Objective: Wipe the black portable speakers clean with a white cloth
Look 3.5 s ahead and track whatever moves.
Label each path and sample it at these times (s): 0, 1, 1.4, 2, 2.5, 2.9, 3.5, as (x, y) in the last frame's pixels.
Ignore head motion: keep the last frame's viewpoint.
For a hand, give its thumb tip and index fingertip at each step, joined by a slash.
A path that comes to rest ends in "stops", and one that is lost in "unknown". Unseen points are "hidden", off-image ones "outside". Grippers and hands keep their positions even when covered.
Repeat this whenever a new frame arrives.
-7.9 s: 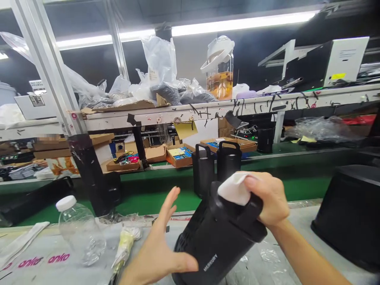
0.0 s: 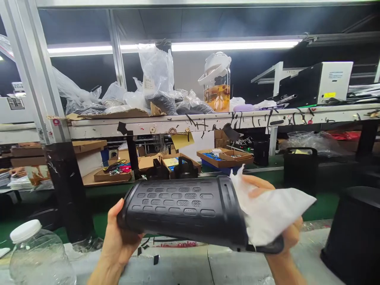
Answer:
white cloth: (270, 210) (259, 204) (255, 203) (260, 203) (207, 211) (205, 203) (177, 229)
black portable speaker: (187, 211) (194, 206) (198, 209) (237, 204) (206, 193) (197, 187) (197, 187)
left hand: (128, 201)/(136, 198) (128, 210)/(132, 195) (143, 204)/(146, 199) (159, 205)/(167, 198) (172, 219)/(177, 212) (173, 221)/(177, 214) (169, 211)/(168, 202)

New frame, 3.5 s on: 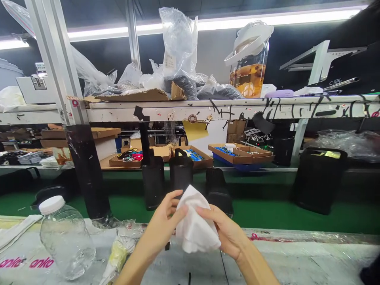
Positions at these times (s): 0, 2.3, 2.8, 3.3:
white cloth: (195, 223) (180, 170) (300, 211) (269, 204)
black portable speaker: (181, 173) (170, 186) (219, 206) (205, 203)
left hand: (187, 203)/(184, 194) (141, 182)/(144, 181) (154, 183)/(167, 184) (148, 184)/(156, 180)
right hand: (197, 206)/(190, 207) (184, 151)/(182, 156) (275, 181)/(277, 188) (268, 176)/(262, 188)

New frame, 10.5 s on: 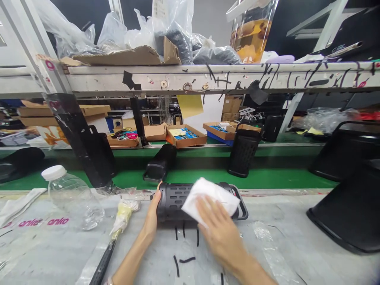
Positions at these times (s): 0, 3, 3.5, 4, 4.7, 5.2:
white cloth: (208, 199) (262, 216) (256, 209) (251, 203) (204, 206) (255, 210)
black portable speaker: (193, 203) (201, 209) (212, 219) (207, 212) (208, 209) (208, 213)
left hand: (159, 190)/(166, 185) (159, 191)/(167, 188) (163, 220)/(166, 184) (165, 193)/(171, 188) (167, 190)/(174, 193) (164, 194)/(170, 186)
right hand: (203, 219)/(196, 200) (258, 190)/(260, 199) (243, 196)/(245, 202) (251, 186)/(247, 198) (193, 221)/(187, 198) (254, 189)/(252, 201)

